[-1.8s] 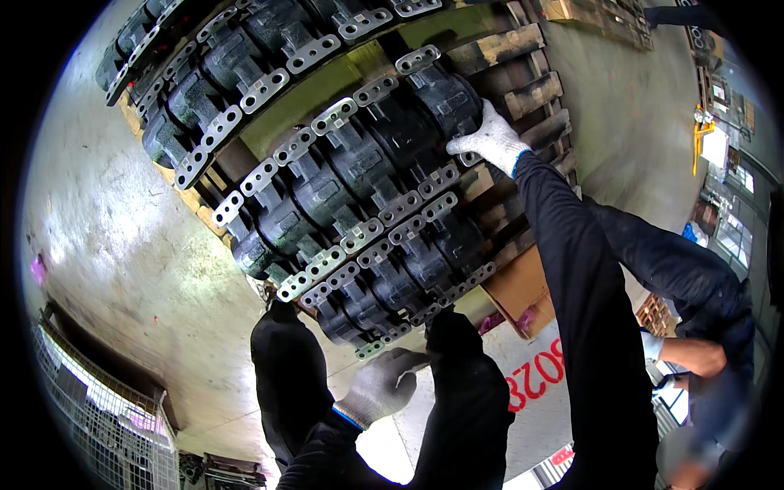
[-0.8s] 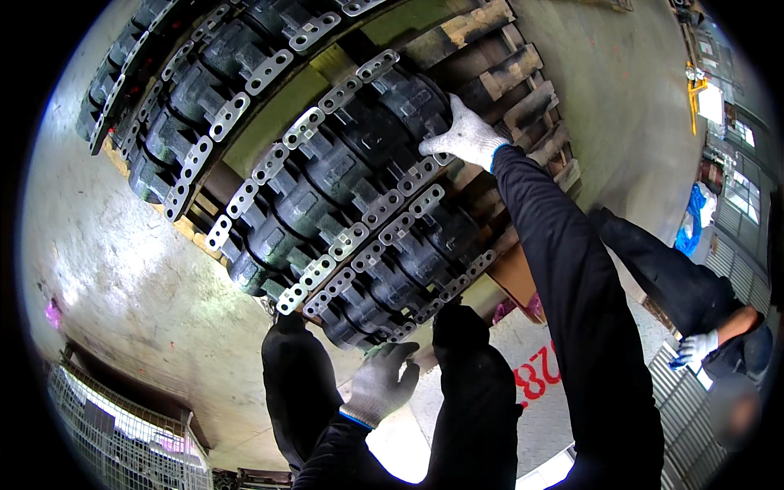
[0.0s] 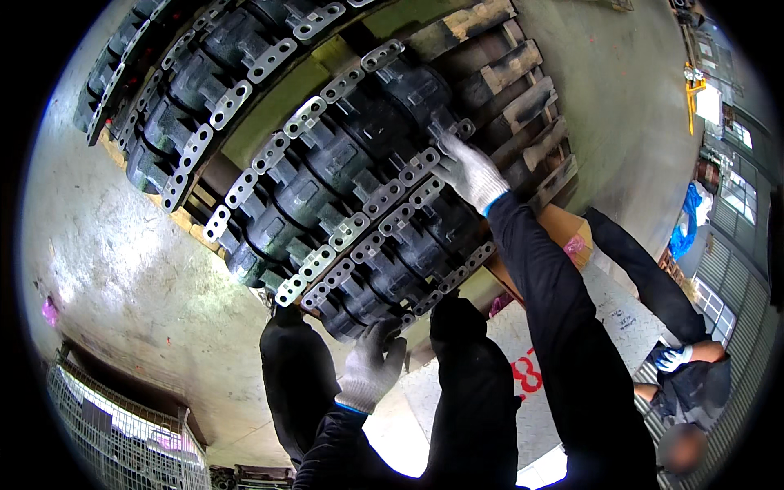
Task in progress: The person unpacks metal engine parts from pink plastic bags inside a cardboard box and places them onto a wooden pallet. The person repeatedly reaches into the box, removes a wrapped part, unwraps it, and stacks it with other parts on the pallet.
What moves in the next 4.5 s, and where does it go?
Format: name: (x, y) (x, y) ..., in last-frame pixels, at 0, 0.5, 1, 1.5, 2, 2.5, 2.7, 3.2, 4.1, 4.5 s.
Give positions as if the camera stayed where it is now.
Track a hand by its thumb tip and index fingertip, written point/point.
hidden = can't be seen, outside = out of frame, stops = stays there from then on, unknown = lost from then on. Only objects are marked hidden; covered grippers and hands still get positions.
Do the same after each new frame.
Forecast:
pile of empty pink plastic bags: hidden hidden hidden hidden hidden (484, 436) (484, 436) (484, 436) (480, 413) (486, 416)
left hand: (400, 343)/(396, 326) (393, 349)/(392, 331) (400, 349)/(403, 331) (383, 367)/(389, 347) (254, 450)/(250, 438) outside outside outside/(335, 488) outside outside
right hand: (450, 131)/(437, 131) (432, 137)/(466, 82) (432, 139)/(461, 87) (508, 233)/(540, 198) (475, 441)/(483, 427) (461, 484)/(498, 468) (465, 482)/(481, 473) outside (441, 417)/(445, 403) (502, 414)/(506, 406)

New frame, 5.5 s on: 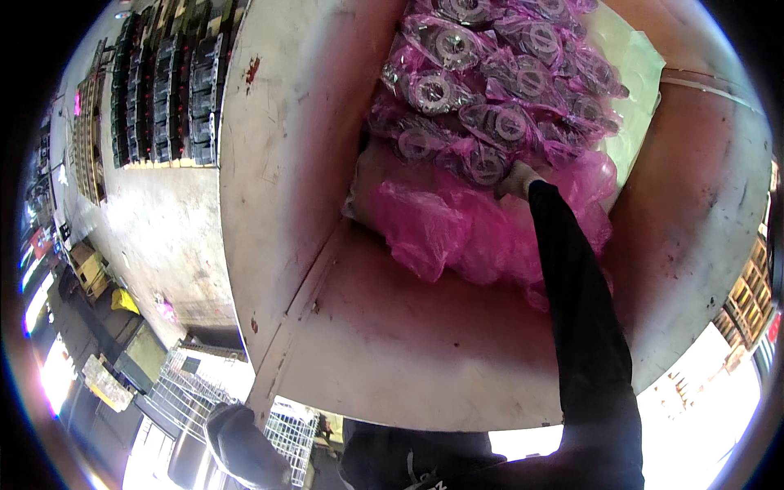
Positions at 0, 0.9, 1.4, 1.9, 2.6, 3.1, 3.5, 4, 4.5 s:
black metal roller with mounting brackets: (483, 164) (539, 339) outside outside outside outside outside outside outside
pink plastic bag: (479, 163) (542, 342) outside outside hidden hidden outside hidden hidden
left hand: (253, 424)/(240, 409) (278, 417)/(257, 407) unknown
right hand: (497, 196)/(504, 179) (542, 396)/(531, 366) outside outside outside outside unknown

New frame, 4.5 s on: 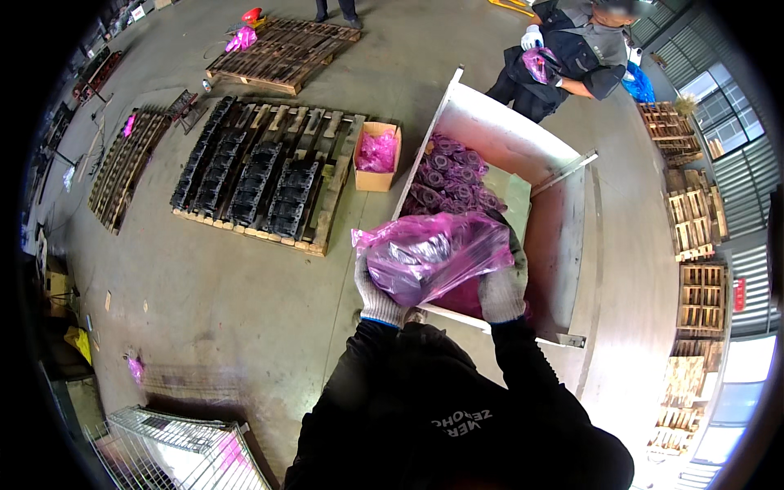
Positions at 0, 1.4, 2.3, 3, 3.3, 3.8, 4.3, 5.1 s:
black metal roller with mounting brackets: (414, 260) (419, 304) (484, 286) (512, 295) (518, 283) (445, 280) (325, 272) (289, 216)
pink plastic bag: (431, 252) (377, 251) (502, 231) (490, 231) (540, 291) hidden hidden hidden
left hand: (359, 249)/(386, 234) (379, 273)/(379, 254) (456, 230)/(445, 201) (435, 244)/(426, 238) (460, 292)/(449, 274) (412, 237)/(435, 229) (291, 236)/(304, 223) (275, 178)/(278, 176)
right hand: (498, 236)/(493, 216) (472, 221)/(471, 196) (481, 320)/(470, 311) (522, 338)/(503, 328) (521, 328)/(506, 315) (468, 331)/(444, 314) (352, 310)/(347, 298) (291, 251)/(304, 204)

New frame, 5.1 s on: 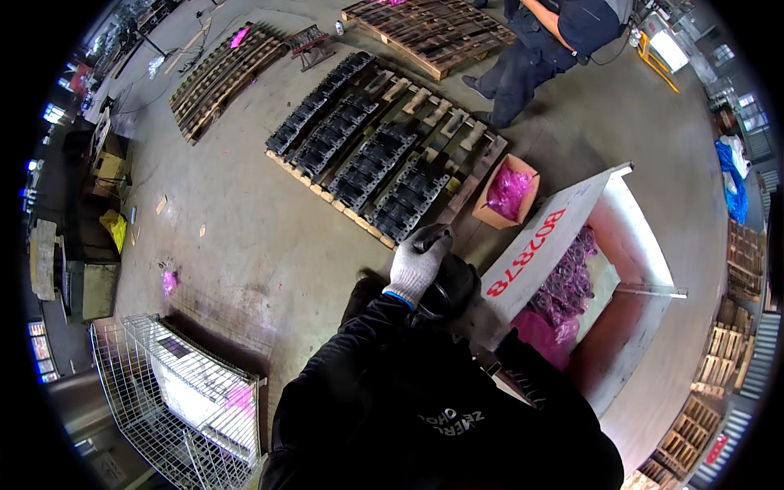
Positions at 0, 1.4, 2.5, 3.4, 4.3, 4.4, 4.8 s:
black metal roller with mounting brackets: (446, 285) (448, 180) (438, 158) stops
left hand: (449, 240)/(448, 231) (357, 206)/(363, 206) (433, 222)/(434, 227) (442, 220)/(445, 222) (343, 255)/(350, 254) (362, 252)/(367, 249) (416, 292)/(421, 288)
right hand: (435, 324)/(461, 273) (469, 211)/(481, 201) (455, 177)/(458, 155) (453, 177)/(462, 159) (478, 297)/(485, 292) (479, 299)/(482, 292) (489, 336)/(495, 329)

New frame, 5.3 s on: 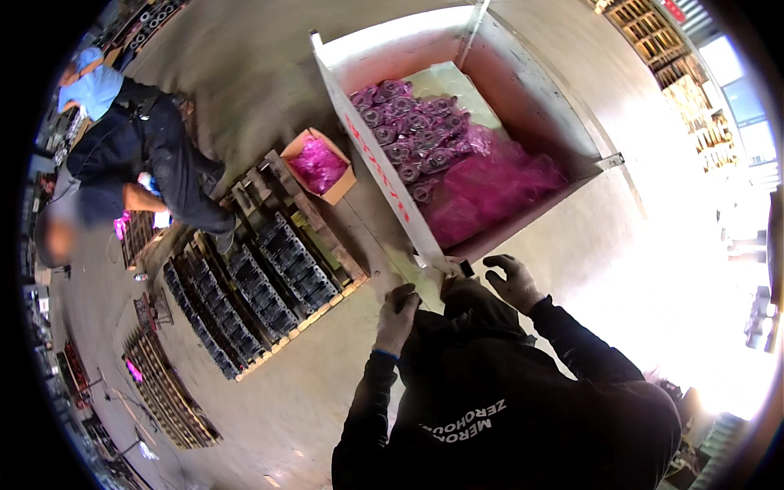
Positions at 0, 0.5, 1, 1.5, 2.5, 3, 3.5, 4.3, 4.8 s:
black metal roller with mounting brackets: hidden (461, 143) (461, 143) (461, 143) (467, 155) (471, 155) (479, 159) (495, 216) (505, 288)
pink plastic bag: hidden (460, 143) (460, 143) (460, 143) (465, 155) (470, 154) (476, 157) (487, 209) (496, 285)
pile of empty pink plastic bags: (492, 192) (489, 167) (482, 184) (477, 165) (480, 183) stops
left hand: (414, 297)/(413, 289) (402, 214)/(376, 214) (380, 200)/(365, 205) (377, 211)/(360, 220) (379, 212)/(365, 223) (384, 212)/(373, 220) (389, 195)/(378, 201) (454, 223)/(457, 207) (441, 285)/(442, 259)
right hand: (490, 273)/(487, 261) (468, 212)/(459, 196) (483, 167)/(476, 152) (478, 122)/(472, 114) (481, 149)/(478, 145) (489, 170)/(486, 159) (508, 177)/(506, 177) (532, 211)/(514, 191) (486, 241)/(471, 238)

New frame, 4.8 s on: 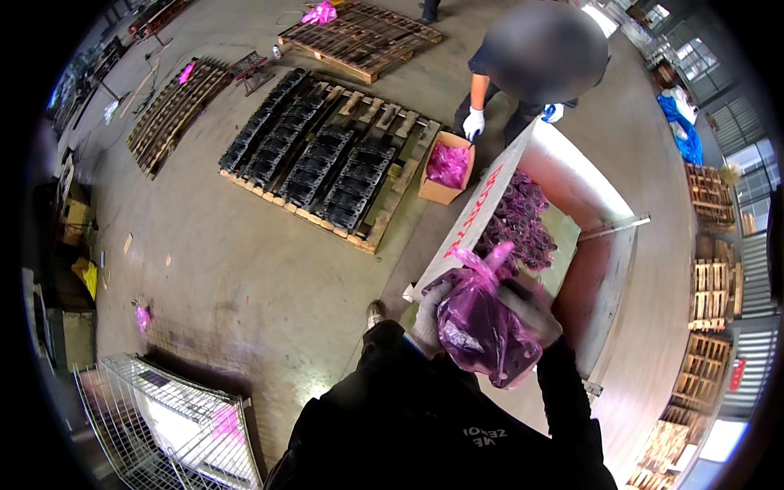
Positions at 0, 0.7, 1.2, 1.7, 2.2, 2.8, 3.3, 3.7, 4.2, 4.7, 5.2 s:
black metal roller with mounting brackets: (483, 328) (438, 288) (433, 253) (438, 273) (467, 288) (488, 292) (522, 295) (524, 298) (535, 331) (532, 325) (477, 318)
pink plastic bag: (483, 318) (444, 290) (425, 283) (423, 239) (448, 252) (480, 255) (534, 273) (522, 282) (531, 261) hidden hidden
left hand: (449, 283)/(467, 275) (387, 244)/(418, 229) (362, 232)/(388, 212) (373, 240)/(402, 220) (407, 231)/(441, 219) (437, 225)/(466, 219) (510, 258)/(509, 246) (487, 267)/(486, 263) (517, 242)/(515, 240) (494, 305)/(515, 287) (441, 330)/(455, 318)
right hand: (506, 293)/(499, 284) (513, 336)/(517, 303) (475, 370)/(466, 344) (498, 264)/(493, 241) (525, 280)/(508, 274) (551, 296)/(500, 310) (513, 345)/(506, 336) (524, 339)/(514, 335) (531, 368)/(527, 362) (526, 365)/(523, 354) (498, 350)/(497, 303)

